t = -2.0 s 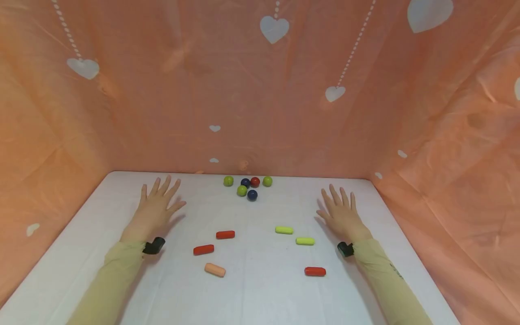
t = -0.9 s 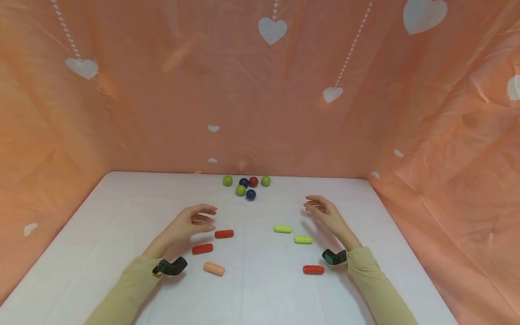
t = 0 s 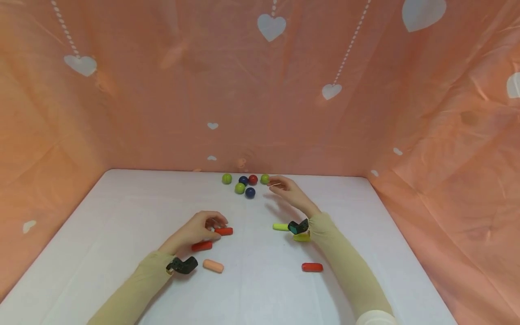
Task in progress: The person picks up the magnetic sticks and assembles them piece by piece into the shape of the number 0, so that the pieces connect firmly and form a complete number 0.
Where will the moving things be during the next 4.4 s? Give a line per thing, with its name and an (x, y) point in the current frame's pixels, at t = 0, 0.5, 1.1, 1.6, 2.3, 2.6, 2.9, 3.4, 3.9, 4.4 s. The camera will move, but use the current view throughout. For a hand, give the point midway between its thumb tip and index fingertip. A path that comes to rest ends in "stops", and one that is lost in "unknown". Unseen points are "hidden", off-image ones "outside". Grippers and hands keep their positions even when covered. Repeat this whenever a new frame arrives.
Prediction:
red magnetic stick: (224, 231) (224, 231) (224, 231) (229, 220) (244, 207) (247, 204) stops
blue magnetic ball: (250, 192) (250, 192) (249, 193) (255, 195) (261, 205) stops
left hand: (221, 231) (222, 232) (222, 232) (225, 222) (242, 208) (243, 204) (242, 200) (240, 199) (232, 188) (238, 186)
right hand: (266, 185) (251, 186) (245, 192) (250, 195) (256, 205) stops

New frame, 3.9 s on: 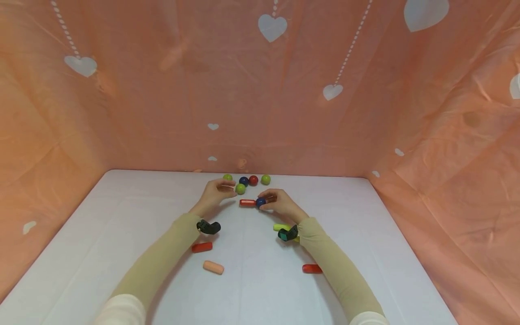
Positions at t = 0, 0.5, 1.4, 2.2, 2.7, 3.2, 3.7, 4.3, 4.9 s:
green magnetic ball: (241, 189) (241, 189) (231, 196) (234, 203) stops
red magnetic stick: (202, 247) (202, 247) (202, 247) (202, 247) (202, 247) (202, 247) (204, 247) (209, 233) (229, 220)
left hand: (233, 189) (238, 187) (229, 193) (231, 200) (218, 201) (204, 227) (204, 241) (209, 234) (228, 218)

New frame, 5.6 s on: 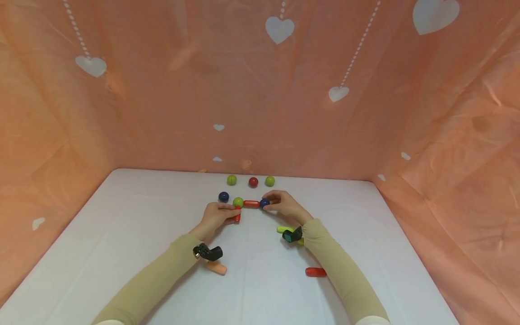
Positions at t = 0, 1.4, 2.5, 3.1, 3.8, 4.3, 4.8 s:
blue magnetic ball: (223, 197) (223, 197) (223, 198) (220, 207) (233, 227) stops
left hand: (235, 211) (224, 201) (222, 197) (218, 206) (231, 225) stops
right hand: (259, 204) (262, 202) (262, 202) (262, 202) (256, 191) (240, 193) (237, 196)

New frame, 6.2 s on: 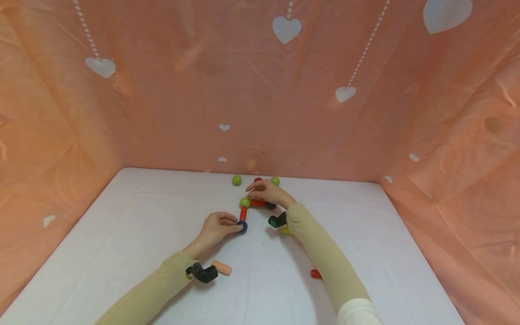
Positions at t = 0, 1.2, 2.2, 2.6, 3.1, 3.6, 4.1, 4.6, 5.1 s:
peach magnetic stick: (222, 268) (222, 268) (222, 268) (222, 268) (222, 267) (225, 260) (233, 238) (245, 236) (244, 233)
left hand: (237, 225) (240, 220) (223, 229) (220, 257) (219, 266) (223, 258) (229, 236) (242, 236) (241, 231)
right hand: (245, 194) (270, 199) stops

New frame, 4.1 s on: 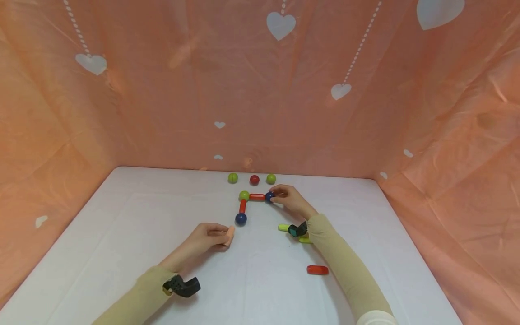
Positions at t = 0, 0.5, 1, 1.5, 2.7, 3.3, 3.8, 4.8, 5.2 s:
peach magnetic stick: (229, 237) (241, 234) stops
green magnetic ball: (271, 179) (271, 179) (271, 179) (271, 179) (272, 183) (267, 204) (251, 244) (238, 246) (238, 247)
left hand: (225, 234) (237, 234) (237, 229) (237, 230) (236, 231) (236, 230) (237, 230) (237, 230) (234, 235)
right hand: (267, 196) (266, 196) (267, 196) (270, 184) (267, 183) (263, 203) (248, 243) (239, 241) (239, 243)

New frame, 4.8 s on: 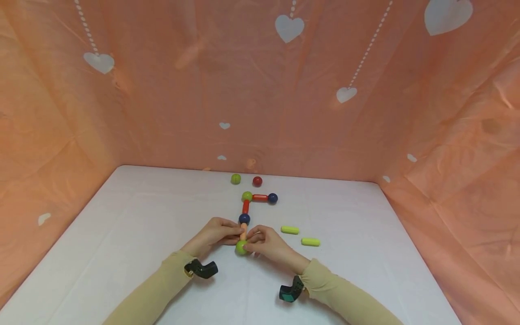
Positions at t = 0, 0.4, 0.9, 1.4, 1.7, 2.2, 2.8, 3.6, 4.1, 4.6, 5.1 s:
red magnetic stick: (319, 273) (319, 273) (319, 273) (319, 273) (319, 273) (319, 272) (311, 250) (258, 244) stops
left hand: (240, 231) (237, 236) (238, 244) (237, 243) (236, 242) (236, 242) (236, 242) (236, 243) (238, 243) stops
right hand: (241, 243) (242, 244) (246, 244) (288, 236) (305, 251) (311, 272) (305, 252) (253, 246) (251, 247) (259, 232) (266, 181)

